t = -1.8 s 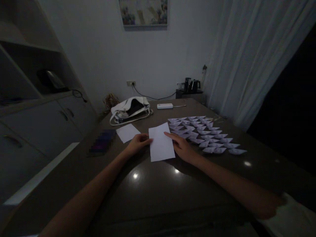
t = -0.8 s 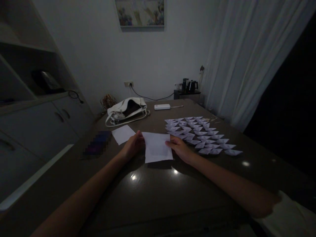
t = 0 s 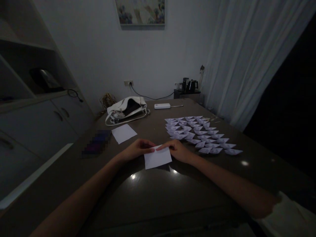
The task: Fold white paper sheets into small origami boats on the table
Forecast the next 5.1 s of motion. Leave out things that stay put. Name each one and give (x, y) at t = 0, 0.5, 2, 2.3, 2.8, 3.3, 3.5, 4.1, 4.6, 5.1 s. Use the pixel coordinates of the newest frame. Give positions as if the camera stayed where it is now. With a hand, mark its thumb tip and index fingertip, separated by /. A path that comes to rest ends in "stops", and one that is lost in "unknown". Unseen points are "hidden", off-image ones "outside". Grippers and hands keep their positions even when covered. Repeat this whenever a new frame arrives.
left hand: (155, 151)/(157, 148) (154, 151)/(157, 149) (158, 153)/(159, 152) (157, 154)/(159, 152) (157, 155)/(160, 152) (152, 151)/(159, 151) (149, 150)/(158, 150) (159, 153)/(160, 150) (159, 158)/(163, 154) (157, 156)/(159, 156)
right hand: (166, 151)/(157, 150) (161, 150)/(160, 149) (167, 152)/(167, 151) (167, 153)/(166, 152) (167, 154)/(166, 152) (167, 155)/(167, 153) (167, 155)/(167, 153) (167, 156)/(167, 154) (167, 151)/(167, 151) (161, 149)/(162, 149)

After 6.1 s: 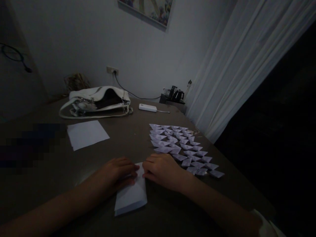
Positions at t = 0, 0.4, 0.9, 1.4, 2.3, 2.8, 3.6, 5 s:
right hand: (144, 176)/(146, 172) (147, 191)/(150, 186) (149, 222)/(153, 216) (145, 185)/(147, 186) (145, 160)/(146, 163) (147, 173)/(146, 174) (148, 200)/(151, 204) (145, 165)/(146, 168)

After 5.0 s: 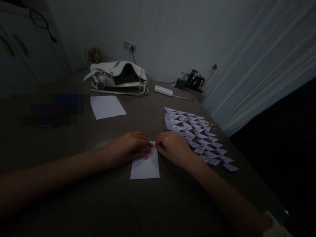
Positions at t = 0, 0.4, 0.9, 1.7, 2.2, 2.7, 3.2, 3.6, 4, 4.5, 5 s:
left hand: (148, 155)/(151, 152) (148, 154)/(150, 153) (148, 154)/(151, 152) (148, 155)/(152, 151) (149, 163)/(153, 150) stops
right hand: (158, 143)/(159, 146) (158, 140)/(158, 142) (159, 147)/(159, 148) (159, 171)/(161, 173) (160, 174)/(162, 175) (159, 160)/(161, 161) (158, 148)/(159, 150) (158, 141)/(158, 143) (159, 139)/(158, 141) (158, 150)/(159, 152) (159, 166)/(160, 168)

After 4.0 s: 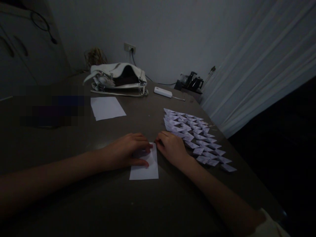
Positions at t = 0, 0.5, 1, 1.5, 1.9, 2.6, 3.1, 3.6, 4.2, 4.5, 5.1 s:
right hand: (159, 141)/(158, 142) (158, 151)/(159, 153) (159, 168)/(160, 170) (160, 174)/(160, 176) (158, 159)/(159, 161) (158, 143)/(158, 144) (158, 144)/(158, 145) (158, 156)/(159, 158) (159, 174)/(160, 176) (158, 178)/(161, 181) (158, 159)/(159, 160)

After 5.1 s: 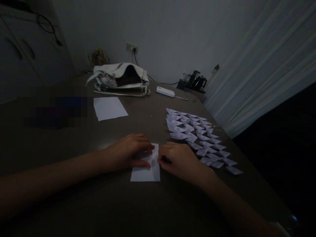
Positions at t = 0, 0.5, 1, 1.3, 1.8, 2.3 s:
white paper sheet: (146, 163) (146, 162) (146, 164) (146, 155) stops
left hand: (150, 165)/(153, 153) (151, 166)/(153, 154) (148, 159)/(155, 159) (148, 154)/(153, 155) (149, 158)/(153, 155) (147, 158)/(153, 155)
right hand: (160, 160)/(161, 161) (161, 145)/(161, 146) (165, 142)/(164, 143) (166, 146)/(165, 147) (167, 147)/(164, 148) (170, 149)/(165, 148)

